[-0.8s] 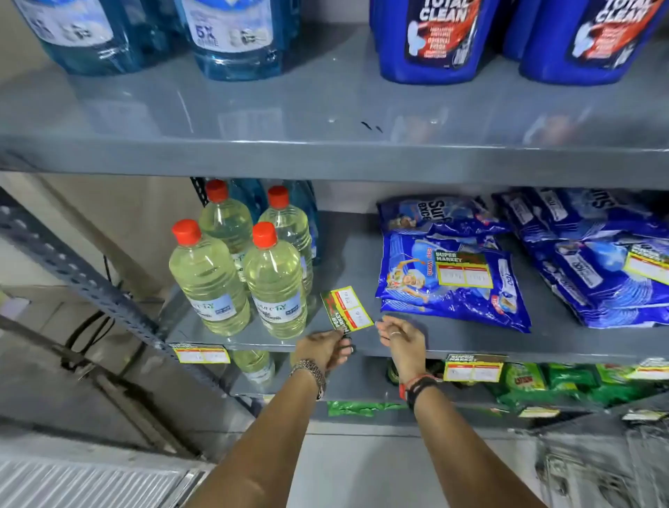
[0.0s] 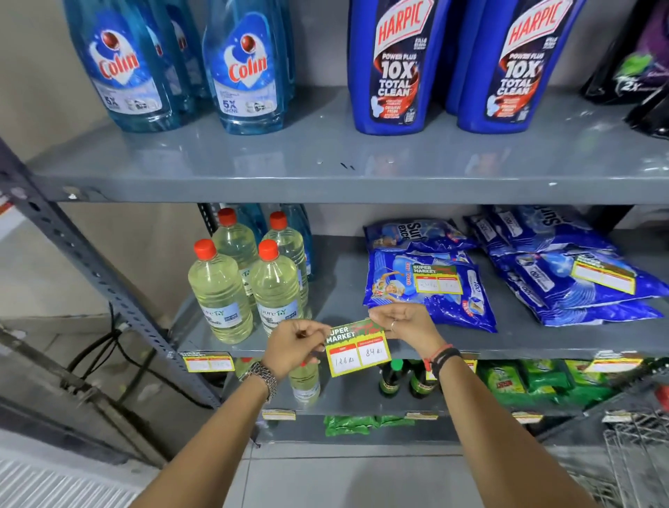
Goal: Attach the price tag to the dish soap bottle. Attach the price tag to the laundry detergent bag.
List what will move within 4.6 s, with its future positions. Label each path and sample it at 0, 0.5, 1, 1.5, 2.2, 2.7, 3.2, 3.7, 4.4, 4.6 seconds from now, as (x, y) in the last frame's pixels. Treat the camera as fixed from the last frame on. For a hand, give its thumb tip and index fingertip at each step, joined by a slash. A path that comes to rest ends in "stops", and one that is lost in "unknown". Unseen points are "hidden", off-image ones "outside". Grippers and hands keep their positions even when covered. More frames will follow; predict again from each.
yellow and green price tag: (356, 348) (259, 296) (165, 209) (162, 209) (173, 207) (184, 207) stops
yellow and green price tag: (437, 279) (437, 279) (437, 279) (437, 279) (437, 279) (437, 279) (438, 280) (437, 280) (495, 252) (492, 225)
left hand: (326, 334)/(332, 333) (216, 261)/(219, 255) (123, 184)/(123, 176) (122, 179)/(118, 172) (137, 167)/(144, 161) (246, 241)/(266, 239) (411, 272)/(415, 276) (425, 258)/(418, 267) (467, 224)/(464, 218) (471, 194)/(469, 188)
right hand: (371, 317)/(370, 314) (287, 270)/(284, 258) (187, 177)/(175, 174) (187, 182)/(182, 175) (220, 189)/(188, 171) (357, 252)/(343, 231) (463, 274)/(461, 271) (455, 267)/(456, 268) (541, 229)/(549, 225) (537, 203)/(545, 198)

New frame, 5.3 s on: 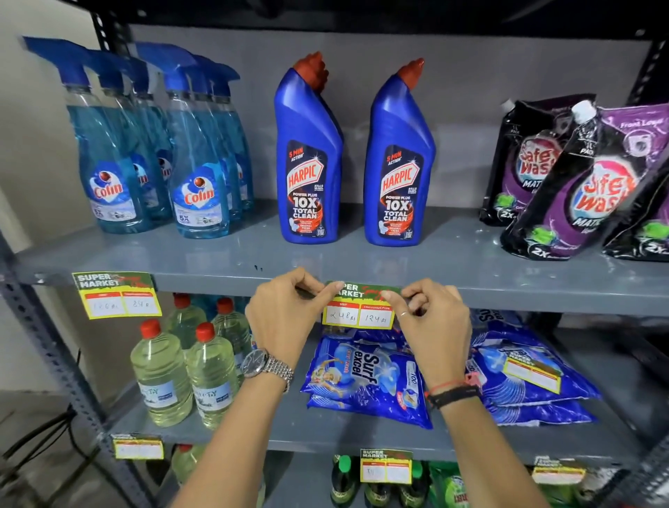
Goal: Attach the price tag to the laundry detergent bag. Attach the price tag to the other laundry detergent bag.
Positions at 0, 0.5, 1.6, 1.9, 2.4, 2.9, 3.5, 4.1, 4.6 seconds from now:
yellow and green price tag: (532, 371) (532, 371) (532, 371) (532, 371) (530, 372) (639, 388) (648, 321) (653, 320) (641, 318)
left hand: (343, 279)/(322, 291) (345, 283)/(337, 279) (509, 368)/(511, 373) (508, 346)/(502, 350) (517, 346)/(514, 355) (622, 368)/(624, 361) (640, 303)/(628, 301) (645, 296)/(625, 276) (646, 291)/(628, 285)
right hand: (384, 292)/(403, 297) (363, 284)/(371, 268) (597, 391)/(596, 393) (572, 368)/(567, 379) (554, 367)/(559, 373) outside outside outside (664, 299)/outside

